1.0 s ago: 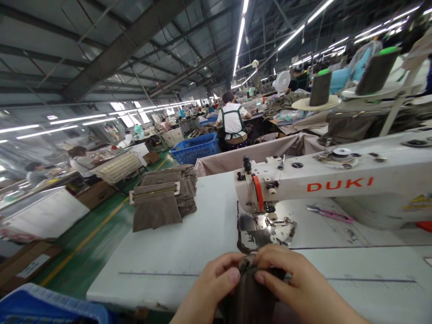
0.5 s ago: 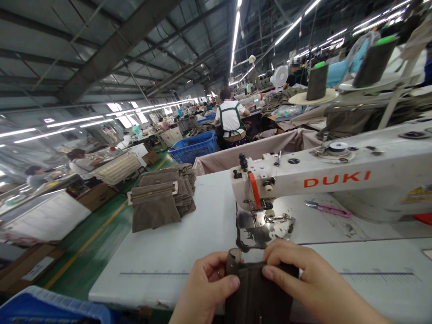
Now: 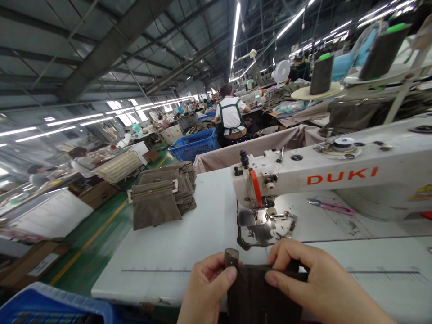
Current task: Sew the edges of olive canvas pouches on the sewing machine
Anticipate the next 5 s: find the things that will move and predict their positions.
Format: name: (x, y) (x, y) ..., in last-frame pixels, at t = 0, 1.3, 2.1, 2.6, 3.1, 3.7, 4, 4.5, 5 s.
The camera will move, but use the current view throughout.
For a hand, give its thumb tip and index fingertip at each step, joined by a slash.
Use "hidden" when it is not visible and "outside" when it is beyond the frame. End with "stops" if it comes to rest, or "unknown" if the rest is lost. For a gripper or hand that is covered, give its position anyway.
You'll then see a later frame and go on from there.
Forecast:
olive canvas pouch: (260, 293) (233, 236) (231, 234) (233, 233) (234, 231) (231, 231) (232, 224) (233, 223) (229, 220)
pink thread snips: (332, 207) (332, 207) (332, 207) (332, 207) (332, 207) (332, 207) (332, 207) (318, 206) (305, 204)
left hand: (238, 269)/(240, 264) (251, 226)/(258, 219) (252, 228)/(260, 222) (253, 230)/(260, 221) (254, 245)/(265, 231) (255, 246)/(267, 237) (257, 234)/(265, 228) (256, 241)/(261, 228) (251, 226)/(257, 227)
right hand: (273, 273)/(282, 279) (266, 241)/(255, 235) (265, 246)/(255, 241) (265, 243)/(256, 239) (279, 221)/(274, 219) (272, 253)/(264, 251) (272, 247)/(263, 247) unknown

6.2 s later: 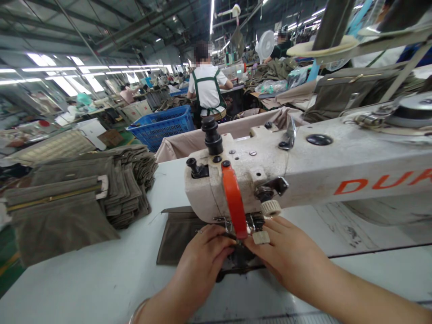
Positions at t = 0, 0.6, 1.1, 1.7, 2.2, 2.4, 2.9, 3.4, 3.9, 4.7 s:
olive canvas pouch: (196, 238) (195, 237) (195, 238) (196, 239) (198, 238) (198, 239) (197, 238) (200, 231) (200, 231) (193, 214)
left hand: (230, 246)/(239, 247) (231, 248)/(240, 247) (231, 247)/(240, 246) (231, 251)/(239, 249) (231, 259)/(243, 251) (229, 254)/(239, 248) (230, 260)/(244, 252) (234, 256)/(243, 254) (235, 255)/(245, 253) (226, 225)/(233, 228)
right hand: (255, 249)/(242, 245) (256, 248)/(244, 246) (254, 248)/(245, 247) (259, 241)/(246, 241) (253, 277)/(246, 273) (254, 279)/(240, 270) (257, 278)/(245, 274) (259, 272)/(246, 268) (260, 265)/(245, 258) (256, 254)/(240, 240)

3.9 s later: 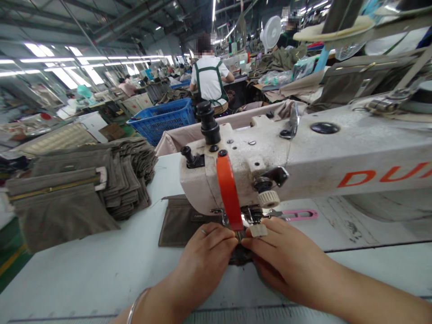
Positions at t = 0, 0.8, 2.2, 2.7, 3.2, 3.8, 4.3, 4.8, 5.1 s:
olive canvas pouch: (198, 223) (192, 206) hidden hidden (217, 274) (218, 277) (214, 278) (212, 269) (215, 265)
left hand: (232, 247)/(242, 245) (225, 218)/(232, 221) unknown
right hand: (258, 257)/(242, 250) (253, 247)/(238, 232) unknown

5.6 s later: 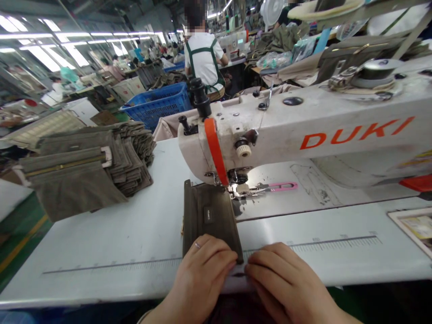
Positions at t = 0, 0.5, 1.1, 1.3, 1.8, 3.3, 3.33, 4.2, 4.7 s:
olive canvas pouch: (211, 225) (210, 224) (207, 212) (205, 202) (202, 188) (196, 227) (196, 230) (197, 221) (197, 205)
left hand: (231, 261)/(241, 261) (232, 266)/(244, 264) (226, 246)/(237, 245) (224, 234)/(234, 233) (221, 210)/(229, 209) (227, 251)/(228, 219) (227, 250)/(229, 221) (226, 237)/(235, 225) (226, 213)/(230, 203)
right hand: (257, 276)/(245, 273) (254, 276)/(243, 272) (245, 252)/(233, 247) (244, 242)/(230, 238) (241, 219)/(228, 214) (244, 211)/(232, 209) (244, 212)/(232, 209) (245, 220)/(229, 218) (247, 211)/(231, 203)

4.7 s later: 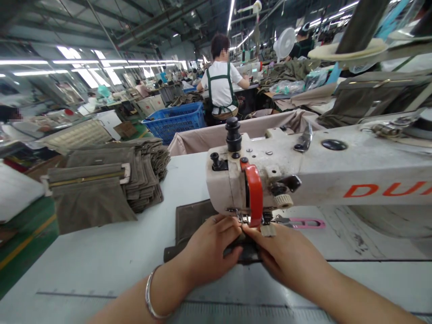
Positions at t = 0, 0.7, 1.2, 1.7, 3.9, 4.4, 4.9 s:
olive canvas pouch: (209, 234) (212, 225) (207, 222) (206, 217) outside stops
olive canvas pouch: (90, 199) (90, 199) (90, 199) (90, 199) (90, 199) (62, 196) outside
left hand: (240, 248)/(246, 236) (239, 241)/(243, 236) (239, 233)/(244, 234) (237, 226)/(241, 227) (34, 294)/(31, 267) (30, 223)/(59, 199) (112, 284)/(118, 244)
right hand: (264, 247)/(245, 235) (260, 239)/(258, 242) (255, 236)/(245, 236) (256, 229)/(253, 236) unknown

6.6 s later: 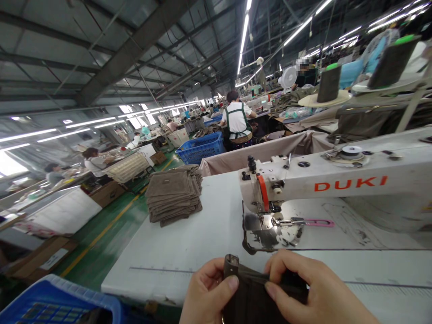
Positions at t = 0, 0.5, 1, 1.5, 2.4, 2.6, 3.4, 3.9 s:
olive canvas pouch: (255, 298) (221, 288) (236, 234) (237, 234) (236, 237) (236, 236) (238, 235) (240, 234)
left hand: (236, 278)/(235, 268) (240, 254)/(241, 253) (253, 210)/(255, 209) (258, 229)/(264, 224) (258, 232)/(267, 229) (258, 230)/(266, 228) (258, 256)/(269, 239) (256, 245)/(266, 231)
right hand: (276, 285)/(276, 288) (258, 280)/(237, 281) (269, 239)/(260, 235) (270, 248)/(260, 237) (270, 251)/(261, 241) (271, 252)/(262, 240) (295, 233)/(287, 230) (283, 249)/(274, 248)

